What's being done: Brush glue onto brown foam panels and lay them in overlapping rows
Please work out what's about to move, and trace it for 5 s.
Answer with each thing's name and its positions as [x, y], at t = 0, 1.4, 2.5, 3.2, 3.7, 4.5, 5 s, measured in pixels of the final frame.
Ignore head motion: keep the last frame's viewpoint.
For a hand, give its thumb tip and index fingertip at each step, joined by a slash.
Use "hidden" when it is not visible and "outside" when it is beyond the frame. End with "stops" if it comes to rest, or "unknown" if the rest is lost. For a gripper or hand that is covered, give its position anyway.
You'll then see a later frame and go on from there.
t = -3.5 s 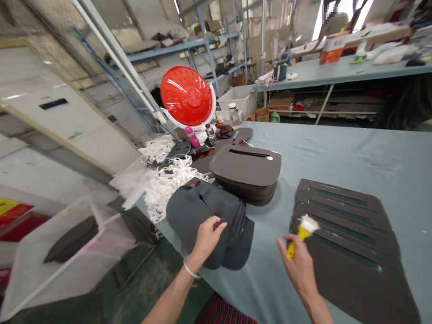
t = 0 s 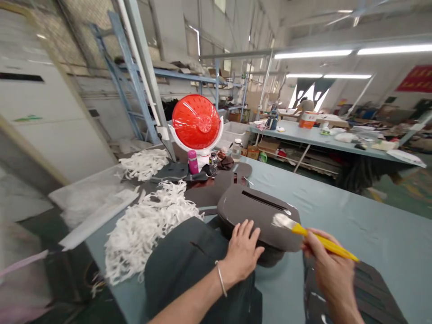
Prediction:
yellow-handled glue brush: [312, 236] [234, 230] [250, 191] [326, 235] outside outside outside
brown slotted foam panel: [260, 216] [260, 216] [260, 216] [254, 212] [352, 305] outside outside
left hand: [263, 247]/[261, 228] [234, 196]/[238, 201] [246, 219]/[249, 213] [303, 221]/[293, 218] [416, 320]/[412, 302] outside outside
right hand: [314, 241]/[312, 236] [233, 230]/[232, 227] [252, 189]/[250, 189] [321, 231]/[315, 226] [409, 310]/[392, 302] outside outside

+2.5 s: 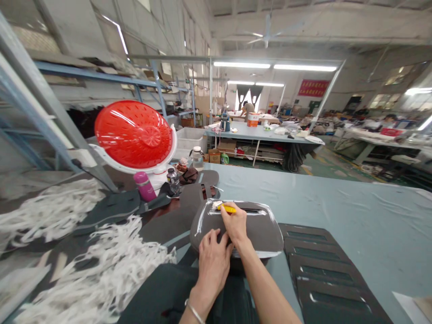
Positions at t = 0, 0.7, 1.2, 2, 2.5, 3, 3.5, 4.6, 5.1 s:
yellow-handled glue brush: [225, 208] [302, 231] [365, 287] outside outside outside outside outside outside
brown slotted foam panel: [238, 229] [235, 228] [347, 294] outside outside outside outside outside outside
left hand: [228, 243]/[229, 234] [281, 222]/[271, 221] [406, 309]/[388, 283] outside outside outside outside outside outside
right hand: [226, 206]/[224, 205] [299, 230]/[291, 225] [367, 270]/[354, 266] outside outside outside outside outside outside

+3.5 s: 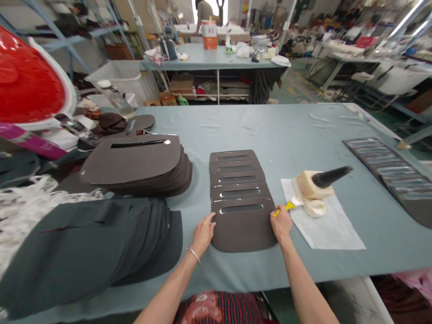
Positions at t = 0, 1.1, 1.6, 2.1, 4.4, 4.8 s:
yellow-handled glue brush: [288, 207] [290, 208] [290, 207] [233, 199] hidden [31, 150]
dark green fabric piece: [69, 252] [69, 252] [69, 252] [98, 245] [176, 208] [176, 208]
brown slotted foam panel: [244, 226] [245, 225] [242, 227] [182, 192] stops
left hand: [213, 223]/[215, 214] [213, 221]/[215, 213] [209, 225]/[207, 213] [26, 255]/outside [134, 187]/[130, 173] [105, 181]/[102, 168]
right hand: [275, 211]/[277, 209] [277, 211]/[279, 210] [275, 212]/[281, 208] [218, 214]/[223, 207] unknown

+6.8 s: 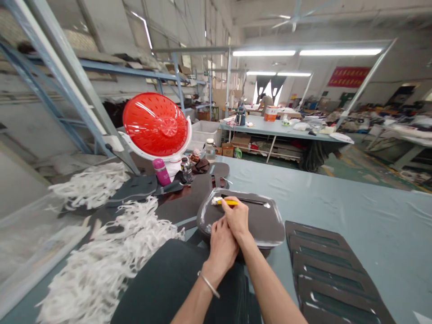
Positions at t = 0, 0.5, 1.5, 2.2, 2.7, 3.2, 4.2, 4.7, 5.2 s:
yellow-handled glue brush: [225, 202] [231, 196] [352, 262] outside outside outside outside outside outside
dark green fabric piece: [169, 283] [169, 283] [169, 283] [169, 283] [169, 283] [169, 283] [169, 283] [169, 283] [174, 299]
brown slotted foam panel: [242, 217] [242, 217] [303, 248] outside outside outside outside outside outside
left hand: [241, 234]/[240, 222] [240, 231]/[241, 223] [339, 266]/[332, 254] outside outside outside outside outside outside
right hand: [229, 199]/[227, 200] [232, 193]/[230, 195] [339, 254]/[338, 259] unknown

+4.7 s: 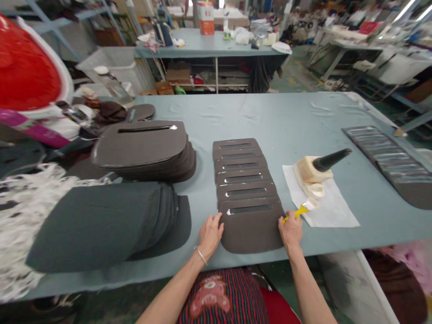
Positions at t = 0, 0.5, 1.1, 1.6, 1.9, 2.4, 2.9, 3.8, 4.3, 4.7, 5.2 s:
yellow-handled glue brush: [302, 211] [276, 202] [184, 202] [280, 221] [296, 220] [298, 217] [254, 177] [103, 111] [175, 122] [79, 151] [159, 136]
dark green fabric piece: [91, 225] [99, 224] [147, 230] [240, 241] [254, 245] [258, 244] [235, 208] stops
brown slotted foam panel: [252, 226] [246, 207] stops
left hand: [221, 224]/[221, 214] [117, 220]/[111, 214] [98, 222]/[75, 216] [212, 245]/[204, 219] [225, 255]/[228, 233] [224, 251]/[229, 236] [177, 203]/[178, 191] [117, 164]/[113, 151] [113, 162]/[114, 151] [66, 143]/[81, 139] [94, 149]/[97, 142]
right hand: [283, 217]/[287, 213] [260, 208]/[264, 208] [168, 220]/[173, 215] [265, 231]/[265, 225] [282, 232]/[281, 226] [284, 228]/[284, 219] [240, 176]/[249, 165] [102, 105]/[112, 111] [173, 119]/[179, 129] [77, 149]/[85, 150] [150, 134]/[160, 134]

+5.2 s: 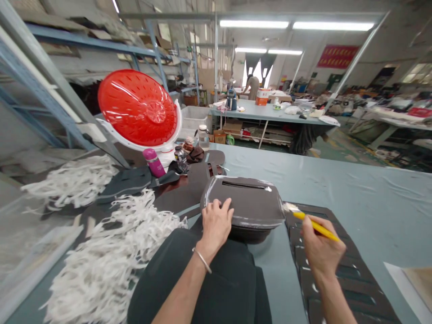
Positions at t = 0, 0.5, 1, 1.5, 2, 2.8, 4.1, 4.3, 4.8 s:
yellow-handled glue brush: [309, 221] [278, 193] [277, 184] [303, 194] [330, 220] outside outside outside outside
brown slotted foam panel: [243, 202] [243, 202] [243, 202] [243, 202] [245, 202] outside outside outside outside
left hand: [231, 210]/[230, 201] [233, 212]/[232, 201] [233, 212]/[231, 201] [239, 213]/[241, 205] [304, 207]/[298, 209] outside outside outside outside
right hand: [301, 218]/[301, 216] [272, 188]/[272, 189] [271, 180]/[270, 181] [301, 193]/[296, 191] [326, 216]/[318, 214] outside outside outside outside

